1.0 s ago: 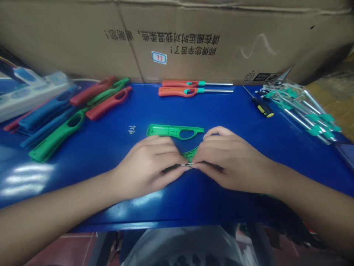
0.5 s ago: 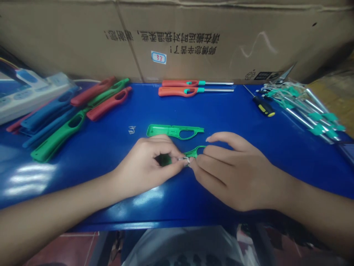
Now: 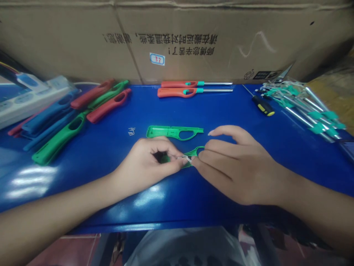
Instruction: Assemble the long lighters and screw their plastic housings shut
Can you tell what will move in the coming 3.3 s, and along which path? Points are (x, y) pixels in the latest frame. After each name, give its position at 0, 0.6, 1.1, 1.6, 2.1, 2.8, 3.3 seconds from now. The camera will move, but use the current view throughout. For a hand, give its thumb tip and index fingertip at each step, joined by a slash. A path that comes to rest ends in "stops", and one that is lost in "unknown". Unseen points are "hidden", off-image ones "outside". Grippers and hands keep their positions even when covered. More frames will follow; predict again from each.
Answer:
metal lighter nozzle tube with white wires: (189, 160) (188, 160) (200, 167) (204, 158) (201, 159) (204, 160) (204, 160)
left hand: (186, 161)/(181, 165) (184, 158)/(181, 162) (188, 163)/(190, 160) (180, 168)/(192, 153) (184, 169)/(196, 156) (185, 170)/(194, 159) (185, 172)/(194, 154)
right hand: (201, 164)/(201, 170) (200, 161)/(198, 170) (198, 158)/(198, 163) (202, 151)/(203, 155) (209, 150)/(207, 158) (211, 149)/(210, 162) (213, 148)/(212, 162)

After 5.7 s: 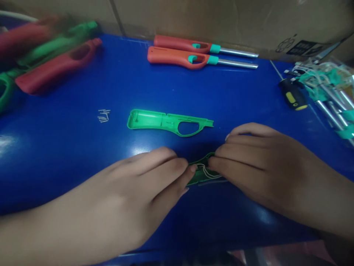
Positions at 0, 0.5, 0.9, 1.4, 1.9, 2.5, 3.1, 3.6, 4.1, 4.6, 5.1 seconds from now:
green lighter housing half: hidden (193, 173) (192, 173) (192, 172) (186, 153) (184, 150) (183, 150) (188, 159) (189, 162) stops
metal lighter nozzle tube with white wires: hidden (208, 171) (206, 167) (302, 172) (248, 163) (240, 146) (242, 150) (238, 151) (236, 152) (234, 152) (237, 151)

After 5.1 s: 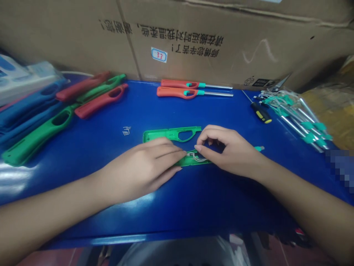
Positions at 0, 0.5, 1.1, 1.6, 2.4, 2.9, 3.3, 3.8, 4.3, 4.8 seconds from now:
green lighter housing half: (186, 160) (185, 158) (184, 157) (183, 154) (183, 154) (184, 154) (183, 155) (181, 155) (183, 152) (182, 151)
metal lighter nozzle tube with white wires: (220, 151) (223, 152) (217, 157) (219, 151) (211, 152) (218, 153) (218, 153) (215, 153) (217, 152) (220, 152)
left hand: (180, 170)/(189, 157) (179, 167)/(190, 151) (176, 163)/(191, 149) (171, 162)/(191, 153) (170, 161)/(191, 152) (170, 161)/(190, 151) (169, 161)/(190, 152) (172, 162)/(188, 149) (168, 161)/(193, 154) (169, 162)/(191, 156)
right hand: (198, 147)/(200, 151) (197, 162)/(194, 154) (207, 159)/(201, 152) (221, 152)/(219, 156) (225, 157)/(221, 161) (202, 153)/(201, 154) (203, 153)/(201, 156) (204, 154)/(198, 152) (203, 154)/(202, 153) (206, 151)/(214, 149)

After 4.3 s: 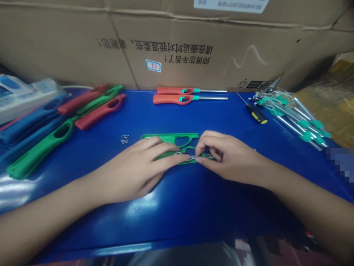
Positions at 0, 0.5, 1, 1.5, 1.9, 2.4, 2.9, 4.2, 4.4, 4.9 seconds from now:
green lighter housing half: (179, 157) (178, 157) (178, 157) (177, 157) (177, 163) (178, 168) (181, 170) (185, 174) (185, 173) (185, 170)
metal lighter nozzle tube with white wires: (213, 156) (216, 156) (215, 156) (214, 156) (214, 156) (219, 149) (220, 150) (216, 167) (217, 166) (219, 166)
left hand: (166, 167)/(189, 159) (166, 168)/(188, 161) (165, 170)/(186, 161) (165, 171)/(187, 162) (171, 171)/(183, 155) (177, 175)/(188, 162) (179, 178)/(188, 167) (181, 181)/(193, 165) (182, 181)/(193, 167) (180, 181)/(192, 170)
right hand: (200, 158)/(199, 158) (203, 155)/(210, 153) (201, 158)/(200, 162) (200, 159)/(197, 161) (199, 158)/(198, 164) (192, 163)/(192, 169) (193, 163)/(194, 172) (198, 168)/(201, 171) (198, 167)/(199, 170) (199, 167)/(200, 173)

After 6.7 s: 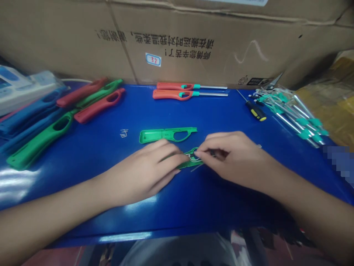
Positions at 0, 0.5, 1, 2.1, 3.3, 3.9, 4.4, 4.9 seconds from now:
green lighter housing half: (185, 163) (178, 156) (177, 156) (176, 156) (176, 156) (175, 156) (177, 159) (180, 161)
metal lighter nozzle tube with white wires: (218, 154) (193, 160) (213, 156) (211, 156) (208, 157) (222, 153) (216, 159) (220, 159)
left hand: (179, 171)/(191, 162) (170, 168)/(188, 160) (171, 167)/(187, 159) (170, 167)/(188, 159) (169, 167)/(187, 160) (169, 167)/(185, 160) (165, 170)/(188, 164) (173, 167)/(188, 159)
right hand: (201, 151)/(202, 161) (201, 164)/(197, 165) (203, 155)/(200, 157) (202, 156)/(200, 161) (204, 156)/(201, 163) (212, 154)/(210, 155) (203, 159)/(199, 164) (205, 161)/(201, 164)

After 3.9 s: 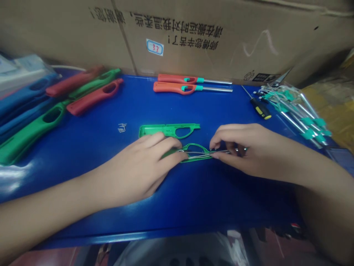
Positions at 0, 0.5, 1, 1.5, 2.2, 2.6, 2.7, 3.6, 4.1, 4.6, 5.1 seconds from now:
green lighter housing half: (177, 154) (179, 157) (182, 159) (182, 159) (181, 156) (180, 154) (179, 154) (179, 154) (179, 153) (180, 155) (180, 156)
metal lighter nozzle tube with white wires: (227, 151) (220, 157) (224, 158) (224, 157) (219, 155) (221, 156) (225, 156) (219, 157) (217, 157) (215, 158) (218, 158)
right hand: (216, 152)/(213, 153) (206, 157)/(202, 163) (208, 159)/(205, 163) (203, 155)/(205, 157) (203, 154)/(201, 155) (205, 149)/(204, 152) (206, 151)/(205, 153) (205, 156)/(201, 161) (207, 157)/(203, 161) stops

